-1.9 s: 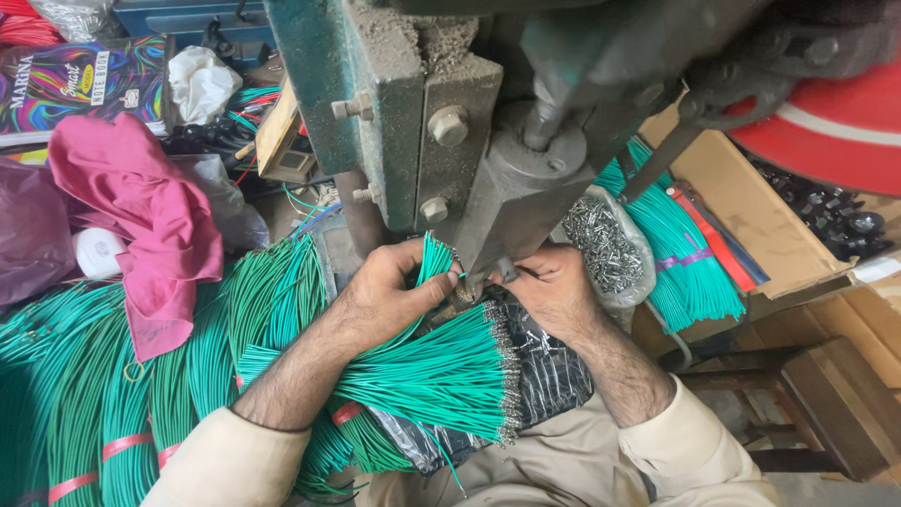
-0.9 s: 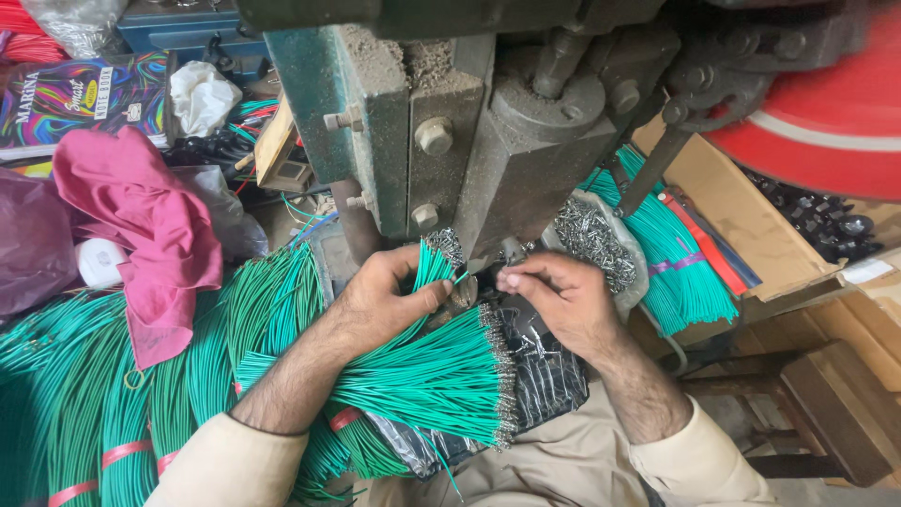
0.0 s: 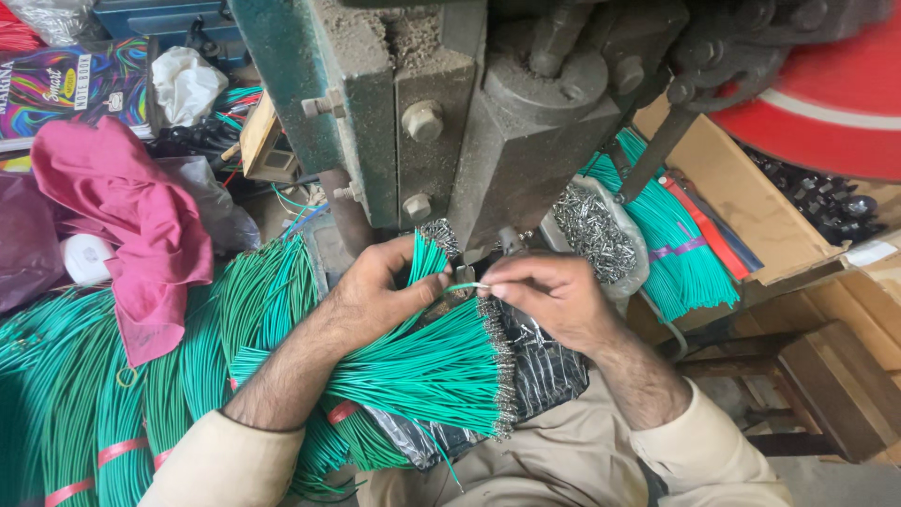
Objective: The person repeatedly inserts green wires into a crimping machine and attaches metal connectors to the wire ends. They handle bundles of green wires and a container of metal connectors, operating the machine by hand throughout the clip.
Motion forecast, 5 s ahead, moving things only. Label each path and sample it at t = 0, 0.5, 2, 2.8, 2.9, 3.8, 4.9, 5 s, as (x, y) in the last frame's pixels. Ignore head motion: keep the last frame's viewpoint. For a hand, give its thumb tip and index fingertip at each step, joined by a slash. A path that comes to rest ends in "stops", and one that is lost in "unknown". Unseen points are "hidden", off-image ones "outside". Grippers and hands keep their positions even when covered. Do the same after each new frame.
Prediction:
right hand: (498, 292)/(489, 283) (527, 310)/(527, 302) (486, 268)/(480, 264) (526, 288)/(513, 278) (546, 301)/(532, 289) (546, 303)/(530, 281) (496, 262)/(490, 255) (494, 262)/(490, 259)

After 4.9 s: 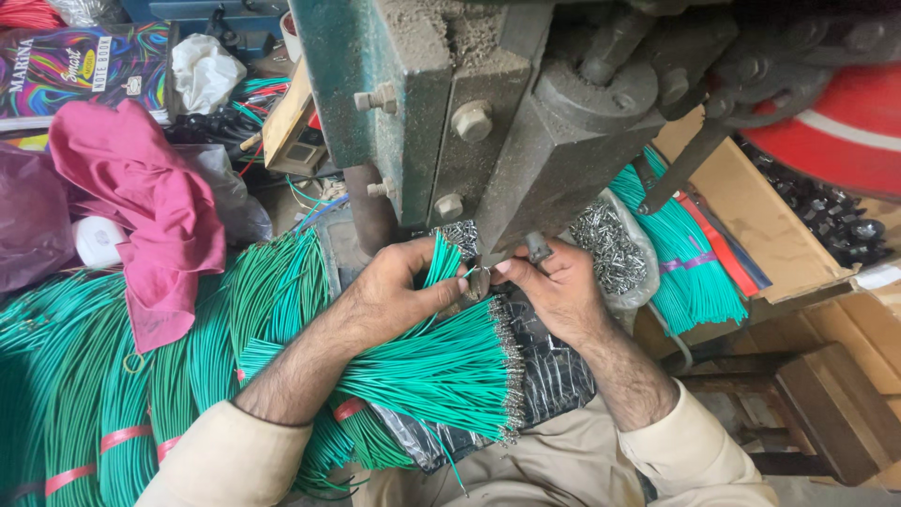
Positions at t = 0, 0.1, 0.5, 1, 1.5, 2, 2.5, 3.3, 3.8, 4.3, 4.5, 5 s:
right hand: (505, 265)/(499, 258) (503, 266)/(499, 263) (492, 269)/(492, 267) (502, 283)/(495, 271) (545, 297)/(544, 287) (519, 268)/(512, 256) (489, 271)/(485, 268) (542, 290)/(531, 281) (525, 271)/(517, 267) (491, 272)/(490, 271) (491, 271)/(495, 275) (526, 321)/(520, 304)

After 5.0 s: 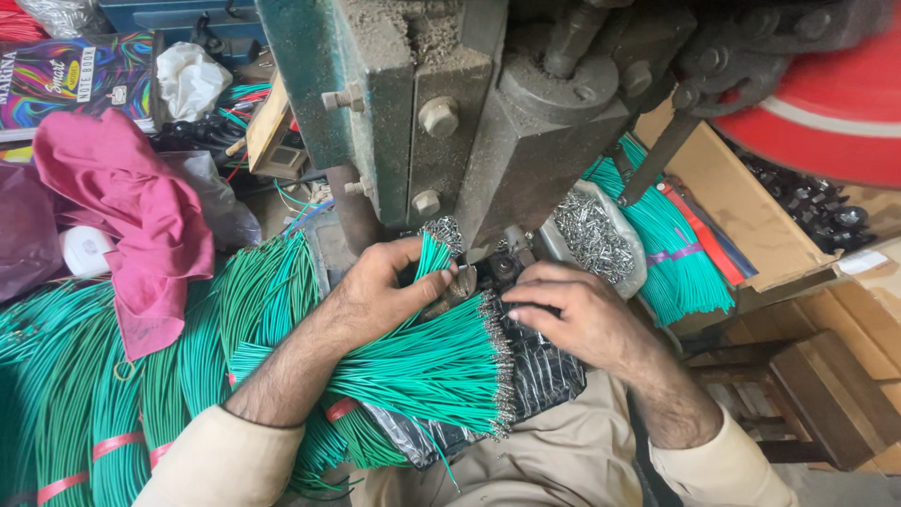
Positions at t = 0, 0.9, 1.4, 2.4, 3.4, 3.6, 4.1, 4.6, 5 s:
right hand: (517, 317)/(511, 301) (484, 271)/(479, 267) (480, 270)/(479, 266) (513, 266)/(505, 255) (482, 270)/(483, 269) (484, 275)/(482, 269) (594, 470)/(611, 449) (652, 456)/(635, 435) (626, 253)/(618, 238)

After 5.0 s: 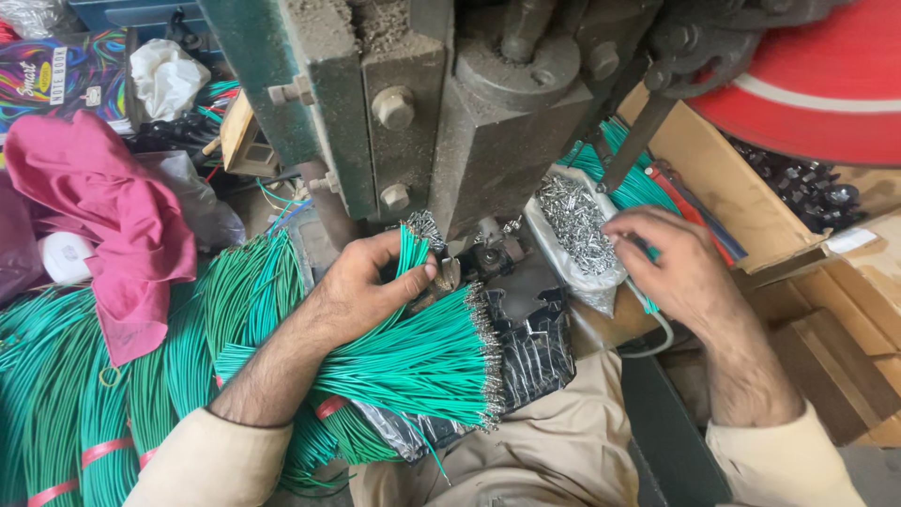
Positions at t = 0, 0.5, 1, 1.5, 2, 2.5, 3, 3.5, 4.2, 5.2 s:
right hand: (616, 240)/(607, 225) (588, 230)/(576, 221) (540, 310)/(525, 304) (533, 304)/(515, 292) (487, 263)/(477, 258) (471, 262)/(472, 261) (468, 266)/(466, 261) (522, 309)/(520, 299) (491, 257)/(486, 245) (518, 309)/(512, 298)

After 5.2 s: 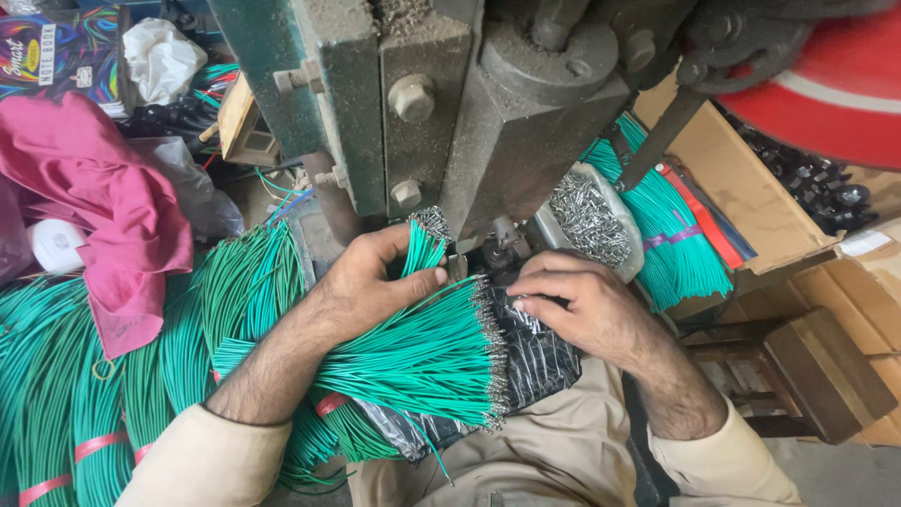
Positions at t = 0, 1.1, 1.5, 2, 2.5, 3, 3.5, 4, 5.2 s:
bundle of green wires: (424, 249) (425, 247) (422, 246) (420, 245) (421, 245) (417, 248) (408, 253) (389, 241) (348, 249)
left hand: (443, 278)/(444, 263) (439, 273)/(444, 261) (436, 271)/(441, 259) (436, 269)/(442, 256) (437, 270)/(443, 255) (436, 267)/(430, 266) (430, 283)/(426, 266) (405, 259)/(416, 250) (367, 262)/(359, 270)
right hand: (521, 306)/(516, 295) (494, 249)/(488, 242) (481, 256)/(479, 252) (479, 252)/(475, 249) (474, 256)/(473, 256) (472, 257)/(471, 254) (477, 274)/(470, 263) (509, 299)/(513, 289) (503, 266)/(506, 257)

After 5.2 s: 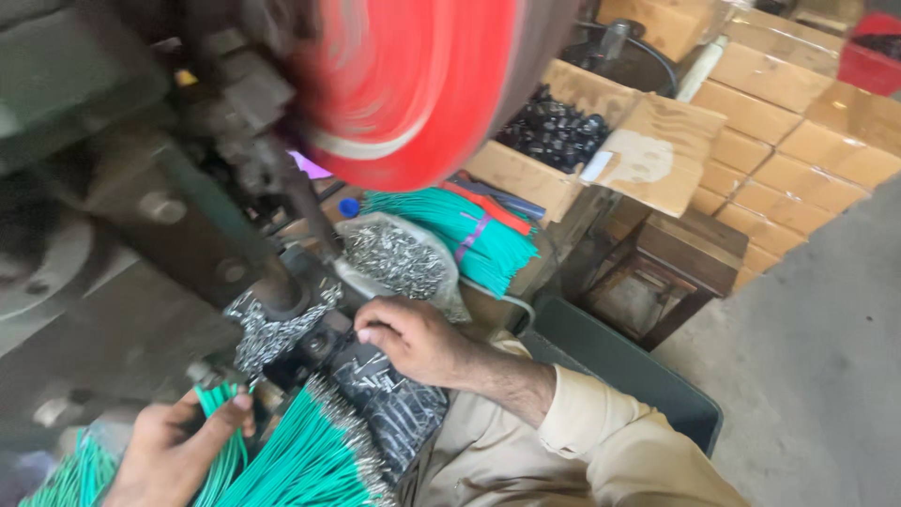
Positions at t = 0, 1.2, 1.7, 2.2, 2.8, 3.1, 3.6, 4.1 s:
bundle of green wires: (217, 406) (259, 361) (262, 365) (258, 366) (251, 372) (236, 391) (223, 382) (222, 381)
left hand: (244, 406)/(242, 418) (291, 370)/(294, 373) (295, 377)/(302, 377) (288, 379)/(293, 363) (278, 386)/(283, 376) (265, 401)/(264, 388) (242, 384)/(250, 371) (251, 368)/(254, 363)
right hand: (363, 336)/(362, 327) (327, 348)/(320, 342) (388, 338)/(393, 330) (327, 338)/(320, 335) (306, 353)/(305, 351) (347, 359)/(337, 351) (375, 358)/(377, 349) (378, 347)/(379, 339)

